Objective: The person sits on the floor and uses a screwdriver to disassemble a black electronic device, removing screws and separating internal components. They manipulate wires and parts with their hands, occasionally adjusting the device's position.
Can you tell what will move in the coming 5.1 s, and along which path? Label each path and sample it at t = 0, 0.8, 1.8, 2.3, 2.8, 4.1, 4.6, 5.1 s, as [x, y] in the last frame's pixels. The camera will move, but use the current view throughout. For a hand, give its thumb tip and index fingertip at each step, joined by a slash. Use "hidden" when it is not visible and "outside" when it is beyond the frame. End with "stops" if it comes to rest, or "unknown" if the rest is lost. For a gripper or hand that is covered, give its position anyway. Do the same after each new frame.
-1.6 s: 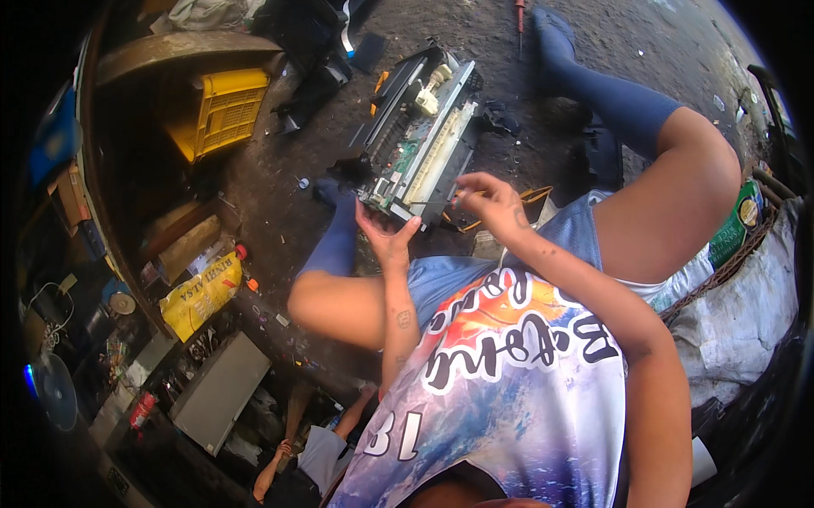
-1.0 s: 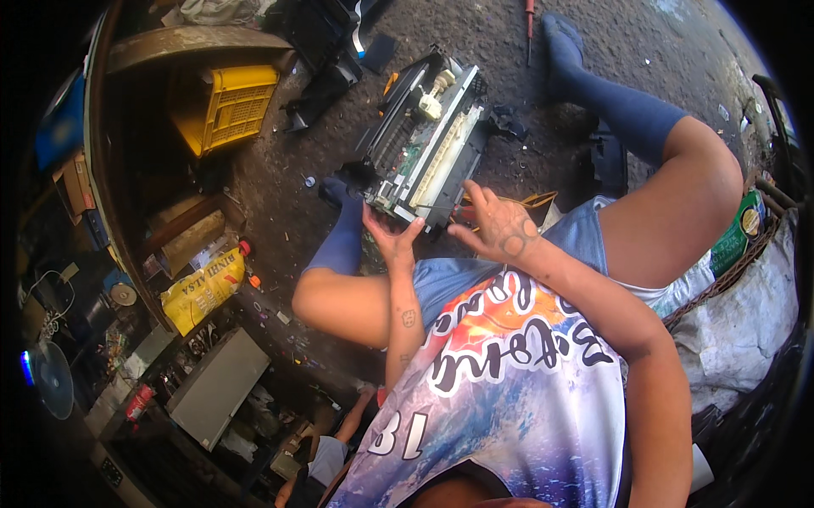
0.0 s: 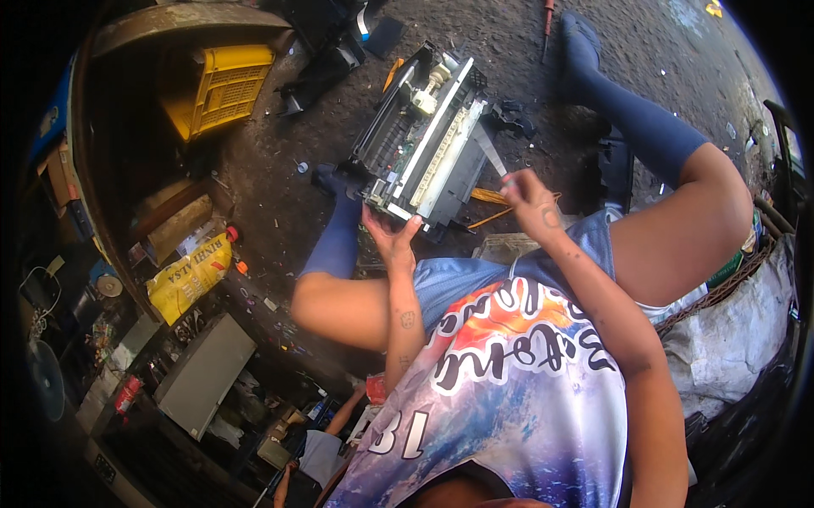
black printer chassis: [422, 137] [423, 140] [414, 134] [416, 135] [417, 134] [431, 116] [417, 134] [413, 133]
red-handled screwdriver: [493, 159] [459, 208] [486, 110] [480, 97] [475, 97] hidden [492, 96] [483, 92]
long cream plastic strip: [444, 156] [445, 158] [433, 146] [431, 151] [432, 152] [446, 130] [433, 145] [429, 142]
left hand: [420, 217]/[369, 195] [417, 215]/[367, 194] [377, 177]/[351, 173] [373, 173]/[361, 174] [374, 175]/[361, 176] [410, 147]/[381, 161] [390, 168]/[364, 177] [388, 166]/[363, 174]
right hand: [504, 188]/[510, 180] [482, 213]/[487, 206] [498, 113]/[503, 112] [490, 96]/[497, 97] [483, 95]/[493, 97] [512, 88]/[512, 82] [497, 93]/[503, 93] [484, 80]/[491, 85]

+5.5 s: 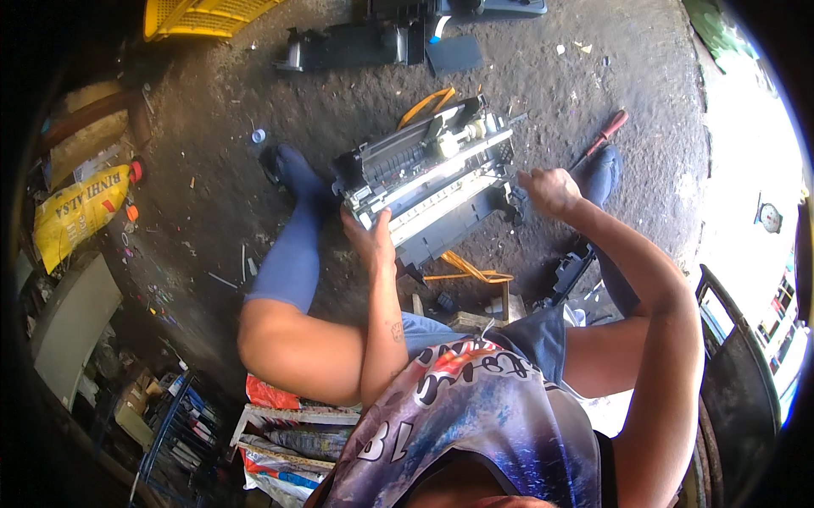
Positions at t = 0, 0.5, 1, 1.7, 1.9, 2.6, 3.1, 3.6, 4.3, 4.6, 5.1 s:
black printer chassis: [430, 184] [428, 182] [429, 180] [427, 183] [425, 183] [428, 175] [432, 185] [463, 189] [464, 176] [453, 174] [468, 184]
red-handled screwdriver: [513, 182] [522, 190] [513, 175] [502, 178] [501, 172] [495, 202] [636, 251] [694, 351] [665, 408] [657, 421] [673, 355]
long cream plastic strip: [441, 206] [442, 204] [447, 201] [453, 201] [454, 201] [453, 186] [632, 170] [636, 224] [693, 348] [675, 399] [602, 305]
left hand: [387, 208]/[349, 198] [390, 209]/[348, 198] [392, 207]/[349, 197] [393, 209]/[349, 200] [394, 209]/[349, 201] [391, 199]/[351, 188] [389, 190]/[354, 181] [434, 197]/[376, 174] [429, 174]/[365, 161] [415, 175]/[352, 161] [429, 190]/[377, 170]
right hand: [530, 188]/[522, 177] [533, 171]/[527, 184] [522, 181]/[528, 176] [515, 180]/[517, 179] [508, 169]/[508, 167] [443, 212]/[431, 186] [654, 204]/[655, 190] [709, 359]/[701, 294] [713, 437]/[718, 421] [679, 440]/[685, 428] [599, 330]/[610, 329]

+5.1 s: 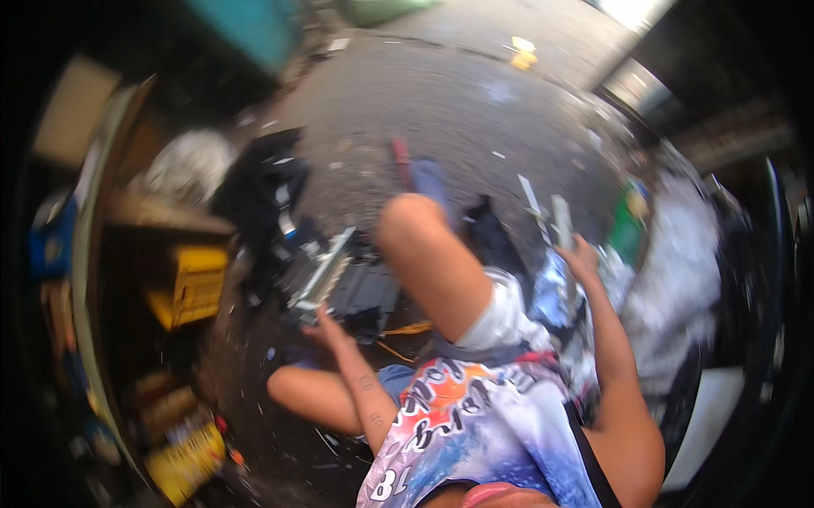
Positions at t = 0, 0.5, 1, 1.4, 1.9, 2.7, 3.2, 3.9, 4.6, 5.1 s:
black printer chassis: [341, 286] [333, 288] [331, 292] [308, 293] [322, 296] [349, 292] [344, 284] [373, 321] [388, 326] [393, 327]
red-handled screwdriver: [519, 174] [401, 162] [517, 252] [505, 269] [542, 293] hidden [489, 221] hidden hidden hidden
long cream plastic strip: [562, 226] [401, 133] [270, 190] stops
left hand: [315, 308]/[299, 322] [329, 300]/[306, 326] [320, 312]/[295, 328] [317, 321]/[298, 339] [323, 316]/[299, 332] [329, 291]/[300, 319] [335, 292]/[309, 316] [362, 341]/[342, 361] [378, 352]/[364, 368] [382, 352]/[368, 367]
right hand: [550, 244]/[566, 230] [345, 155]/[359, 127] [502, 250]/[515, 247] [498, 278]/[509, 278] [520, 285]/[519, 286] unknown

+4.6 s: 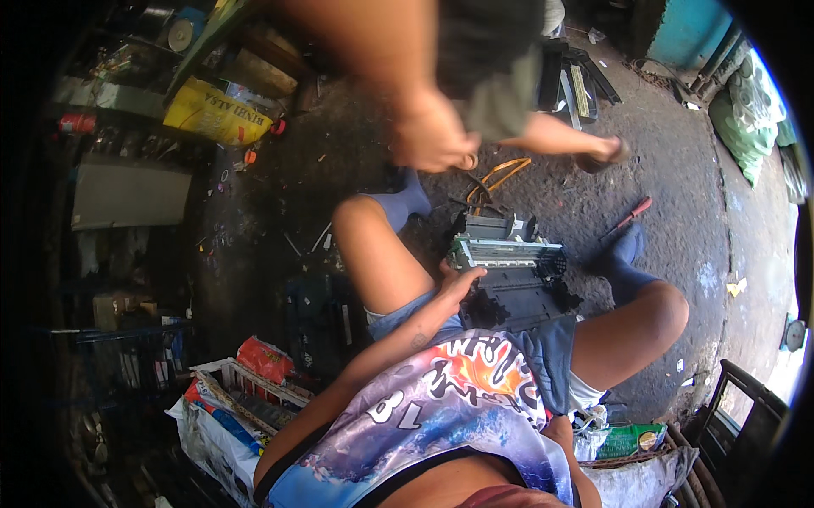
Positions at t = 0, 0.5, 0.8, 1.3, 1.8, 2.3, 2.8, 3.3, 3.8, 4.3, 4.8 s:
black printer chassis: [509, 269] [508, 273] [507, 270] [510, 232] [507, 237] [515, 237] [517, 241] [516, 238] [523, 224] [536, 218] [515, 211]
red-handled screwdriver: hidden hidden hidden hidden hidden [589, 218] [601, 218] [547, 234] [635, 262] [717, 434] hidden
black plastic cover panel: hidden hidden [686, 336] [634, 127] [532, 67] [523, 61] stops
left hand: [484, 269]/[450, 258] [483, 273]/[451, 260] [482, 269]/[451, 261] [482, 241]/[451, 235] [496, 248]/[452, 240] [509, 251]/[460, 249] [513, 254]/[462, 247] [511, 255]/[461, 240] [534, 230]/[495, 187] [548, 220]/[525, 169] [516, 176]/[494, 142]
right hand: [536, 423]/[549, 411] [552, 405]/[560, 394] [647, 364]/[649, 361] [637, 162]/[642, 156] [537, 111]/[537, 90] [572, 174]/[567, 174] [575, 244]/[566, 253] [537, 250]/[534, 254] [663, 270]/[639, 269] [693, 453]/[666, 444] unknown

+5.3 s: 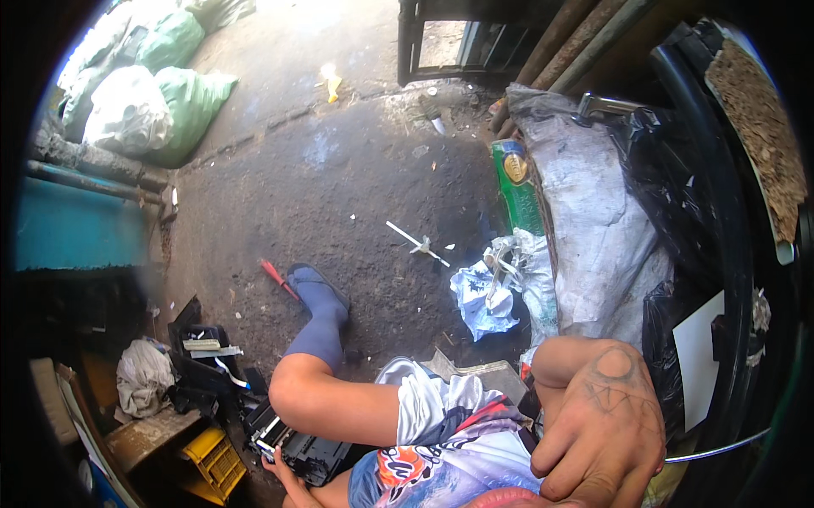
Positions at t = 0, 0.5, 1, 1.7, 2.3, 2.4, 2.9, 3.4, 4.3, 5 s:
black printer chassis: [295, 442] [297, 448] [302, 443] [320, 428] [312, 436] [313, 436] [311, 432] [310, 442] [322, 442] [316, 445]
red-handled screwdriver: [687, 457] [648, 385] outside outside outside outside [311, 476] [304, 426] [366, 407] [324, 417]
left hand: [277, 450]/[265, 455] [277, 445]/[262, 455] [283, 445]/[273, 454] [293, 450]/[284, 462] [297, 453]/[287, 464] [298, 452]/[288, 464] [324, 449]/[296, 462] [302, 463]/[293, 467] [313, 466]/[301, 471] [323, 473]/[301, 475]
right hand: outside [583, 470]/[573, 479] outside outside outside outside outside [326, 427]/[314, 416] [374, 414]/[374, 406] [331, 424]/[333, 415]

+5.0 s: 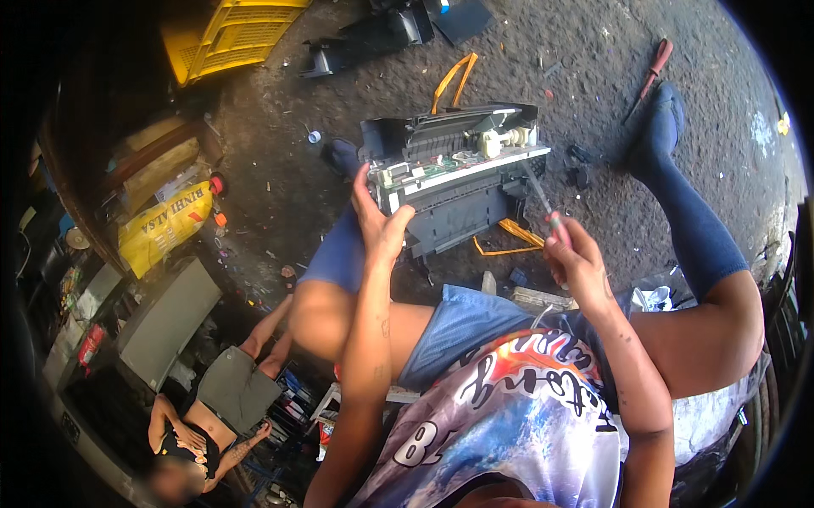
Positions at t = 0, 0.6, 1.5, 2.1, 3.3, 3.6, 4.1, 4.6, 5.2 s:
black printer chassis: [452, 175] [459, 159] [521, 198] [549, 206] [543, 223] [537, 223] [534, 214] [530, 190] [538, 187]
red-handled screwdriver: [547, 207] [507, 220] [583, 198] [624, 188] [605, 240] [595, 246] [582, 261] [600, 174] [602, 173]
left hand: [406, 208]/[366, 165] [417, 208]/[372, 158] [489, 211]/[471, 167] [516, 216]/[502, 165] [500, 268]/[488, 200] [489, 275]/[482, 209] [489, 271]/[485, 212] [512, 212]/[505, 160] [516, 186]/[506, 134]
right hand: [553, 236]/[551, 219] [517, 263]/[526, 253] [544, 234]/[559, 240] [569, 221]/[593, 218] [555, 276]/[578, 269] [545, 287]/[570, 279] [541, 284]/[565, 252] [557, 221]/[573, 208] [557, 190]/[578, 185]

